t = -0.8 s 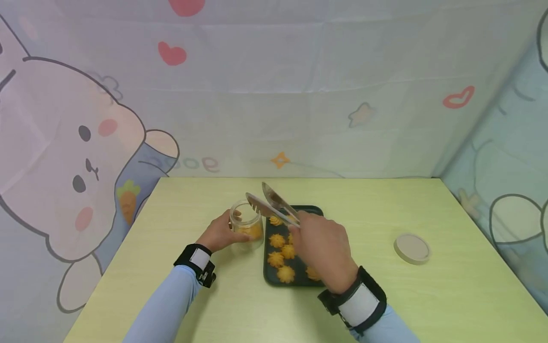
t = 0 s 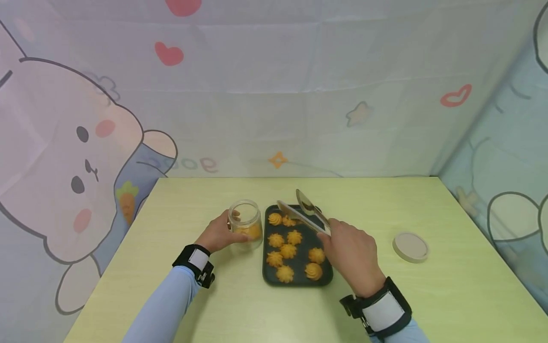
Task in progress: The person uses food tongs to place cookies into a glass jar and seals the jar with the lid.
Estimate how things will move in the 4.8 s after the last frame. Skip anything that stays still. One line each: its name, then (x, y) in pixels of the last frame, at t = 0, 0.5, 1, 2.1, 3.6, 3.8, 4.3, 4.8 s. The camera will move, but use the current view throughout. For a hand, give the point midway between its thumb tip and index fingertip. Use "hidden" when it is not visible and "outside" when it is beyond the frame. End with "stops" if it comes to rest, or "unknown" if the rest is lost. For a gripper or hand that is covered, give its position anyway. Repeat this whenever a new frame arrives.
metal food tongs: (306, 214) (311, 230) (308, 236) (311, 236) (314, 235) (315, 233) (312, 222) (301, 210)
orange swirl cookie: (295, 237) (295, 237) (295, 237) (300, 230) (303, 229) (303, 227) (299, 218) (289, 203)
right hand: (328, 229) (331, 244) (327, 249) (331, 248) (333, 247) (334, 246) (334, 240) (323, 228)

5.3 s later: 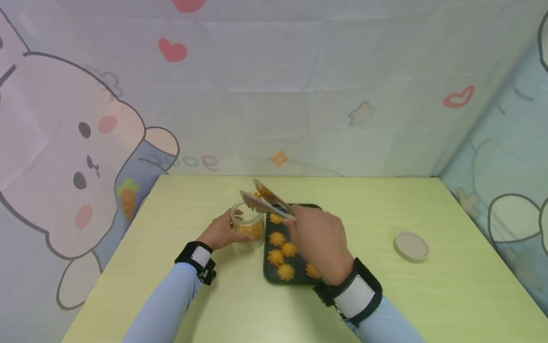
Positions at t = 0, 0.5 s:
metal food tongs: (270, 202) (258, 206)
orange swirl cookie: (257, 196) (247, 201)

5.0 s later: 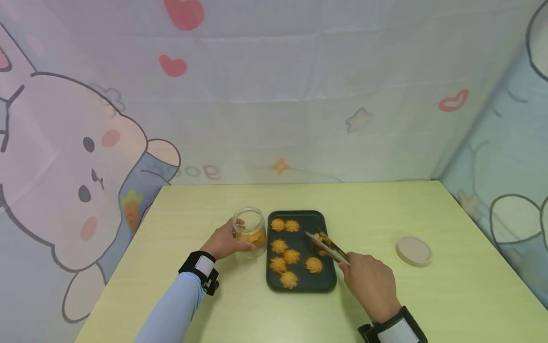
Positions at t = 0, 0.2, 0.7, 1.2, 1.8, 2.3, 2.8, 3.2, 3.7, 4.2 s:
metal food tongs: (329, 248) (329, 247) (330, 237) (310, 213) (268, 209) (276, 211) (304, 223) (322, 241) (327, 261) (327, 266)
orange swirl cookie: (318, 239) (318, 238) (316, 227) (295, 204) (249, 223) hidden hidden hidden hidden hidden
right hand: (346, 261) (346, 259) (347, 250) (329, 230) (297, 228) (304, 232) (326, 240) (341, 254) (350, 274) (351, 280)

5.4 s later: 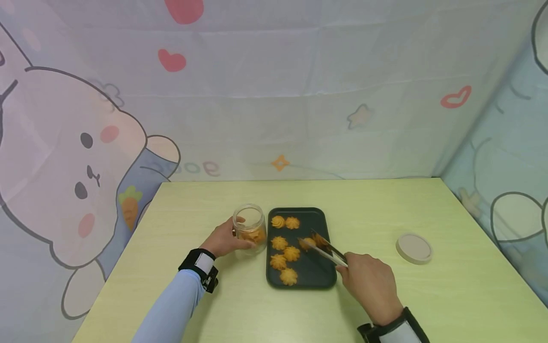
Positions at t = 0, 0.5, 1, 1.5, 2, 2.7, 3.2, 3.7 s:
metal food tongs: (325, 251) (324, 247) (324, 246) (324, 244) (324, 237) (299, 209) (267, 210) (272, 213)
orange swirl cookie: (308, 244) (307, 241) (306, 241) (307, 240) (307, 233) (286, 202) (254, 204) hidden
right hand: (345, 264) (343, 261) (342, 259) (343, 258) (343, 252) (323, 229) (297, 229) (301, 232)

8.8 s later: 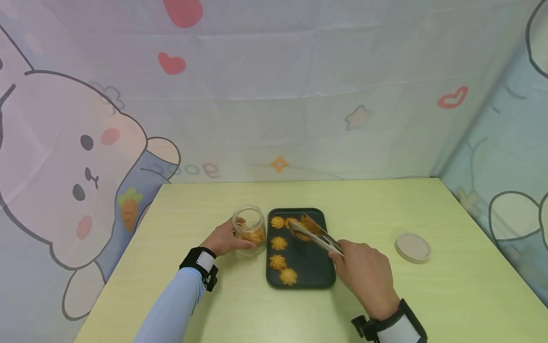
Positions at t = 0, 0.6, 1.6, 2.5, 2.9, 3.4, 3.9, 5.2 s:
metal food tongs: (318, 235) (299, 214) (269, 211) (291, 219) (298, 228) (301, 253) (300, 265) (315, 258)
orange swirl cookie: (302, 228) (283, 207) (248, 224) hidden hidden hidden hidden hidden
orange swirl cookie: (289, 276) (289, 276) (289, 276) (289, 276) (289, 276) (289, 276) (289, 276) (300, 255)
right hand: (336, 249) (322, 233) (297, 228) (317, 237) (321, 242) (326, 261) (327, 273) (339, 269)

